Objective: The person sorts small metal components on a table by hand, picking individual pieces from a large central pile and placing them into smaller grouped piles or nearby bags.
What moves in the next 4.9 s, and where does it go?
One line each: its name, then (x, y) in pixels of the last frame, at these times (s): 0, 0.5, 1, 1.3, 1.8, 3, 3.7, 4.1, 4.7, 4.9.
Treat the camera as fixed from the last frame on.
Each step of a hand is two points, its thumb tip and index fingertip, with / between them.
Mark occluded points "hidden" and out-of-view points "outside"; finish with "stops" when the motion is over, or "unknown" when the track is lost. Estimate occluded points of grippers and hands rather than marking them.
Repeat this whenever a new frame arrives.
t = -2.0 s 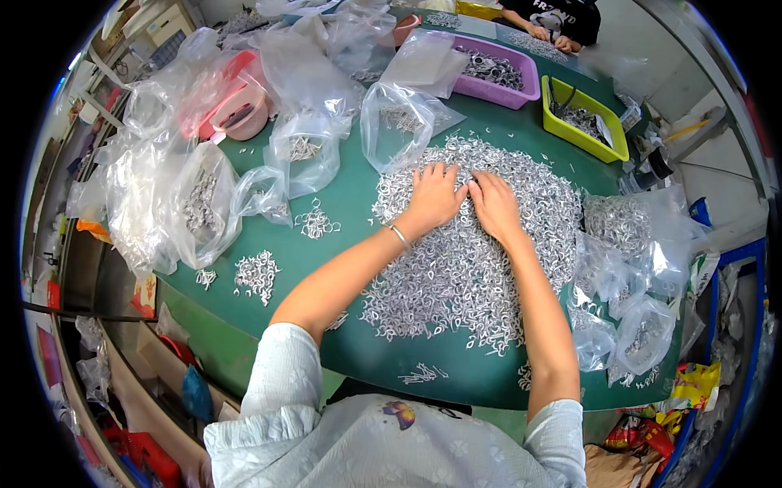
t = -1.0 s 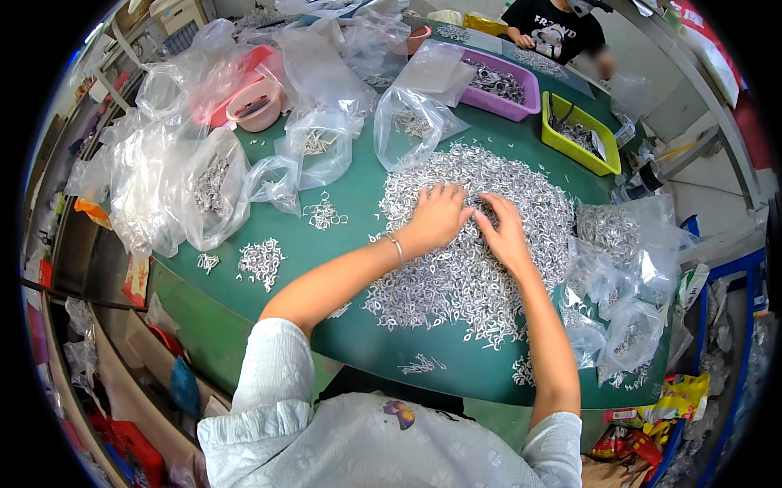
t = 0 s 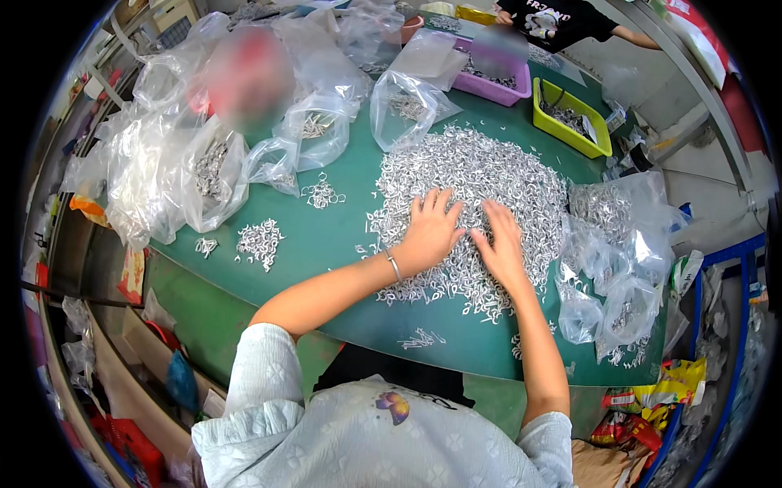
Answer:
left hand: (457, 235)/(461, 210) (445, 259)/(466, 241) (298, 358)/(296, 346) (306, 389)/(308, 387) (338, 354)/(337, 358) (433, 264)/(441, 233) (413, 251)/(420, 229) (412, 254)/(418, 242) (367, 228)/(369, 213) (242, 185)/(240, 175)
right hand: (474, 234)/(485, 209) (465, 273)/(476, 242) (456, 396)/(450, 393) (455, 386)/(451, 380) (449, 363)/(446, 365) (472, 279)/(482, 259) (485, 269)/(490, 255) (477, 271)/(485, 258) stops

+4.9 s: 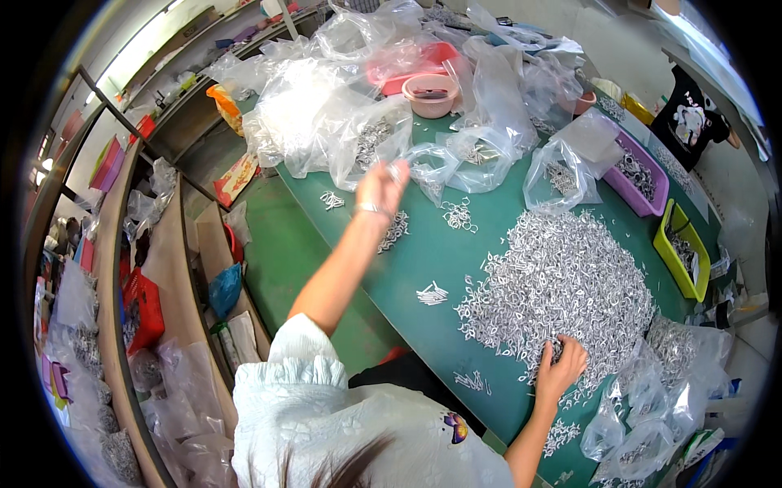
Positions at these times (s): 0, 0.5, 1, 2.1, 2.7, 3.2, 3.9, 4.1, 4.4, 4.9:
left hand: (389, 168)/(389, 159) (509, 308)/(529, 290) (522, 337)/(551, 316) (524, 321)/(550, 306) (517, 315)/(543, 301) (523, 317)/(548, 304) (505, 321)/(529, 297) (508, 329)/(531, 317) (501, 322)/(517, 308) (517, 320)/(527, 312)
right hand: (549, 344)/(561, 339) (541, 349)/(554, 338) (533, 346)/(545, 338) (531, 326)/(544, 324) (524, 322)/(538, 319) (535, 332)/(544, 326) (561, 354)/(565, 352) (567, 339)/(572, 334) (547, 338)/(555, 332) (551, 337)/(557, 334)

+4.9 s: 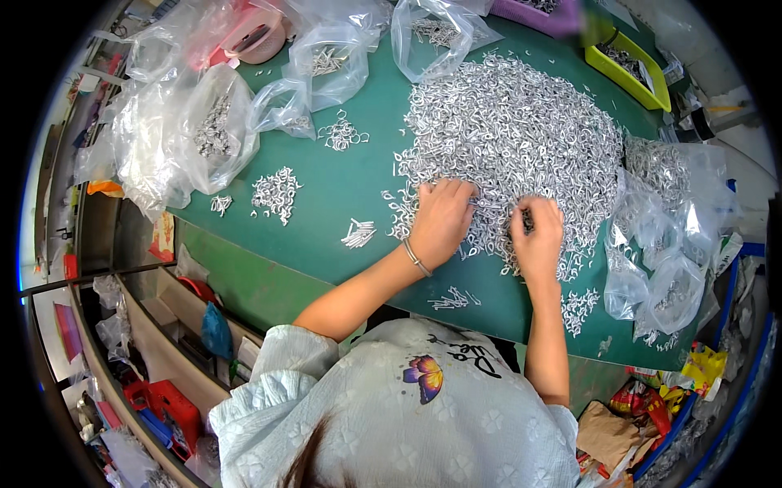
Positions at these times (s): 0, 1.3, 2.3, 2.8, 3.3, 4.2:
small bunch of metal rings: hidden hidden (482, 217) (509, 223) hidden hidden
left hand: (469, 209)/(475, 195) (366, 162)/(371, 157) (461, 219)/(458, 211) (441, 193)/(436, 181) (440, 189)/(439, 179) (340, 150)/(341, 133)
right hand: (518, 210)/(522, 205) (479, 206)/(479, 194) (482, 224)/(479, 216) (521, 212)/(509, 215) (515, 225)/(505, 223) (522, 225)/(503, 243)

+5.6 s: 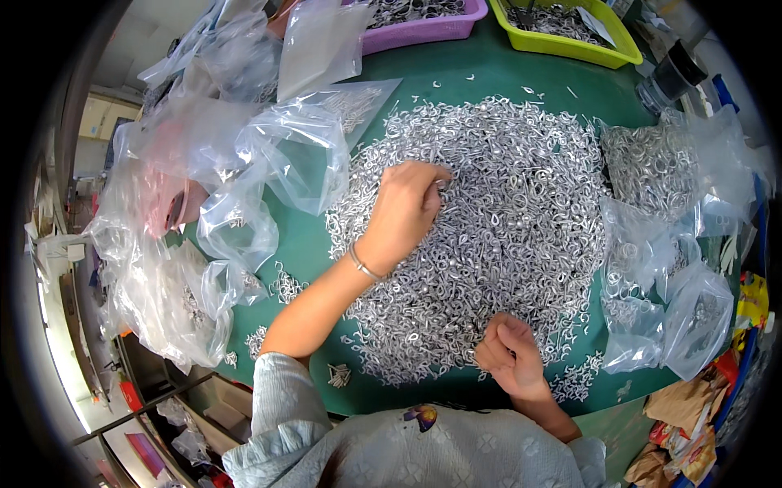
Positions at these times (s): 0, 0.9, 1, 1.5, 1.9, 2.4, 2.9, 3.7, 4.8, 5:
curved silver metal piece: (440, 184) (498, 282) (496, 295) (496, 322) (592, 335) (614, 327) hidden hidden hidden hidden
left hand: (435, 188)/(445, 176) (490, 290)/(505, 281) (494, 302)/(509, 293) (486, 331)/(505, 320) (502, 357)/(526, 339) (488, 374)/(510, 358) (488, 377)/(508, 360) (490, 368)/(510, 351) (499, 208)/(496, 197) (500, 214)/(506, 184)
right hand: (502, 326)/(489, 339) (508, 321)/(493, 307) (505, 323)/(495, 313) (495, 329)/(505, 320) (593, 338)/(595, 342) (620, 327)/(621, 328) (641, 285)/(638, 282) (649, 276)/(649, 275) (564, 194)/(570, 189) (558, 194)/(565, 194)

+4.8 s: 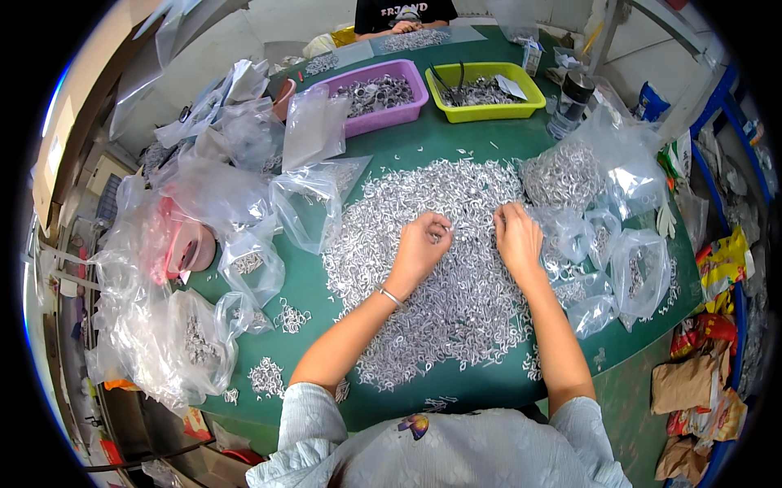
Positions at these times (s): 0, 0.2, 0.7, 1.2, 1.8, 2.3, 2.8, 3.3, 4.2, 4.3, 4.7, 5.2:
small bunch of metal rings: hidden hidden hidden hidden hidden hidden (496, 351) (495, 333) (478, 342) stops
left hand: (450, 234)/(447, 227) (451, 237)/(452, 215) (458, 250)/(463, 230) (370, 352)/(352, 329) unknown
right hand: (497, 216)/(501, 212) (493, 218)/(499, 217) (485, 232)/(471, 234) (476, 300)/(471, 299) (460, 322)/(473, 331) (471, 337)/(480, 354) (487, 329)/(481, 341) (515, 301)/(486, 302) (480, 335)/(466, 323) (483, 333)/(468, 322) (487, 327)/(471, 321) (493, 323)/(478, 324)

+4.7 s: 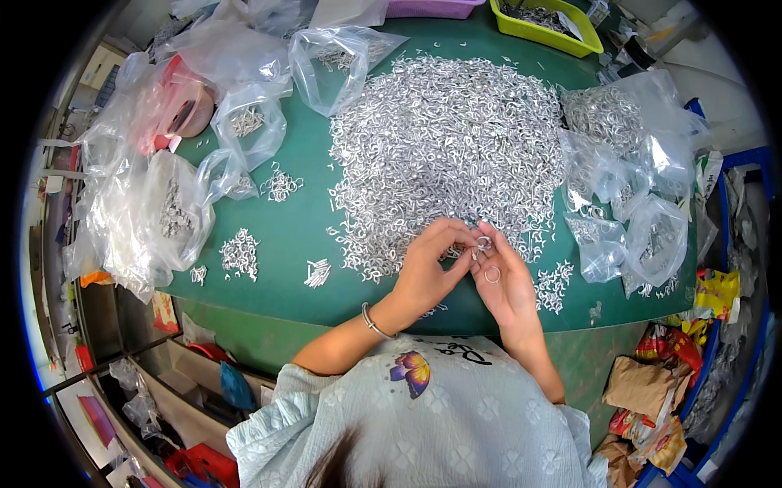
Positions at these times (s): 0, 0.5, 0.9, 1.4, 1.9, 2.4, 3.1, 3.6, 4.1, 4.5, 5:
small bunch of metal rings: (485, 254) (491, 253) (488, 252) (495, 256) (583, 214) hidden hidden hidden hidden hidden hidden
small silver metal ring: hidden hidden hidden hidden (477, 226) (478, 239) (510, 258) (608, 174) hidden hidden hidden
left hand: (470, 254)/(475, 244) (481, 262)/(488, 251) (478, 265)/(484, 248) (486, 258)/(494, 247) (469, 242)/(476, 227) (477, 246)/(484, 236) (504, 267)/(512, 240) (488, 271)/(499, 250) (462, 152)/(462, 122) (416, 269)/(431, 235) (425, 232)/(424, 185)
right hand: (499, 235)/(482, 224) (504, 234)/(488, 230) (506, 240)/(486, 231) (504, 247)/(488, 228) (600, 212)/(587, 200) (675, 121)/(674, 110) (516, 260)/(511, 249) (613, 182)/(613, 173) (502, 146)/(509, 124) (461, 277)/(458, 239) (442, 227)/(443, 184)

